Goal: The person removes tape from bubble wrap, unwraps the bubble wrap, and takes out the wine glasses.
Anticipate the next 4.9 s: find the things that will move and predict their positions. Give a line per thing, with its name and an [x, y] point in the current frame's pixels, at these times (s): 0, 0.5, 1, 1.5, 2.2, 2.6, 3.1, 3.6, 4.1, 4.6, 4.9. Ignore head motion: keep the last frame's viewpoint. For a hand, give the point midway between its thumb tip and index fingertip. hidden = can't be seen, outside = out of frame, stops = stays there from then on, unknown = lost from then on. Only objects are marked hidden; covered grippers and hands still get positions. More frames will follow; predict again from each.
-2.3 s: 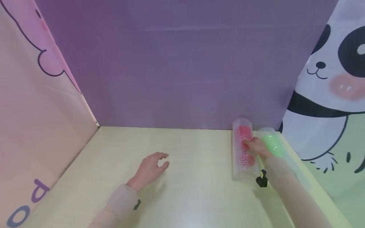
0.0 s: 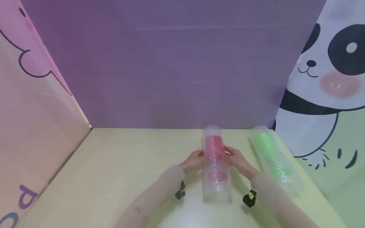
red plastic wine glass: [216, 155] [205, 159] [195, 162] stops
clear bubble wrap sheet: [216, 164] [205, 168] [194, 173] [191, 175] [193, 175] stops
left hand: [211, 155] [200, 158] [188, 162] [184, 164] [187, 166] stops
right hand: [223, 150] [213, 154] [202, 158] [198, 159] [199, 159] [200, 159] [200, 161] [198, 158] [199, 160] stops

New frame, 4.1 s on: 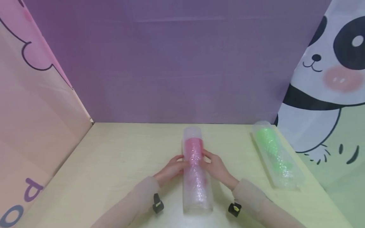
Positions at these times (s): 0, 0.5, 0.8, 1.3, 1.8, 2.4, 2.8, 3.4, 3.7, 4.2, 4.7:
left hand: [189, 159] [187, 159] [189, 160] [197, 160] [193, 157] [192, 158] [193, 159] [193, 152] [196, 152] [197, 153] [200, 153]

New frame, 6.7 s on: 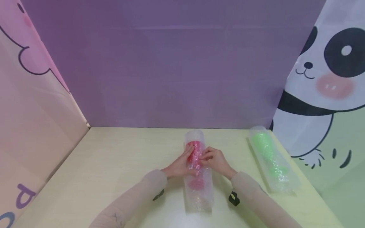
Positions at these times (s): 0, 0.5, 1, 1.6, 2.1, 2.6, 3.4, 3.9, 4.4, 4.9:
right hand: [200, 160] [200, 159] [199, 158] [200, 158] [200, 157] [201, 156] [203, 155] [207, 154] [217, 157] [231, 157]

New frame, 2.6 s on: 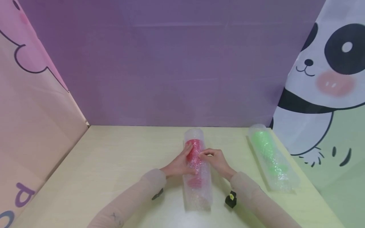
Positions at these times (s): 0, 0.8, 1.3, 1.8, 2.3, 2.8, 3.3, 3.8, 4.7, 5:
left hand: [197, 157] [196, 156] [196, 156] [196, 157] [195, 155] [195, 153] [190, 149] [187, 151] [191, 172] [181, 170]
right hand: [200, 154] [202, 153] [207, 153] [217, 156] [230, 156] [213, 170] [212, 166] stops

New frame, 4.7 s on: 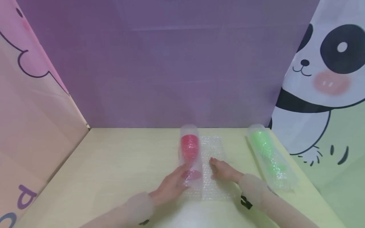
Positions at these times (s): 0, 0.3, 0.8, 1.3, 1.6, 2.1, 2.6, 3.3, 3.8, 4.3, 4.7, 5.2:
clear bubble wrap sheet: [198, 165] [198, 165] [192, 166] [187, 166] [184, 166] stops
left hand: [190, 173] [181, 172] [166, 170] [154, 167] [146, 165] [137, 171] [139, 174] [143, 170] [146, 164] [176, 151] [189, 145] [193, 143]

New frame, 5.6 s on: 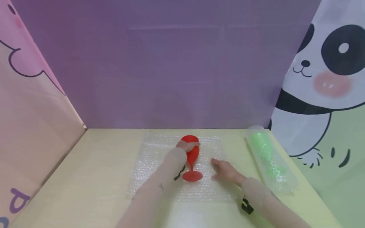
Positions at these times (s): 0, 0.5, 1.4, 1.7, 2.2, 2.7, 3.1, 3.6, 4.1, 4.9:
red plastic wine glass: [191, 156] [189, 157] [181, 158] [171, 157] [146, 145] [112, 137] [96, 137] [89, 140] [91, 139] [93, 141]
left hand: [192, 143] [190, 145] [183, 144] [173, 142] [147, 133] [110, 126] [93, 126] [86, 130] [87, 129] [89, 132]

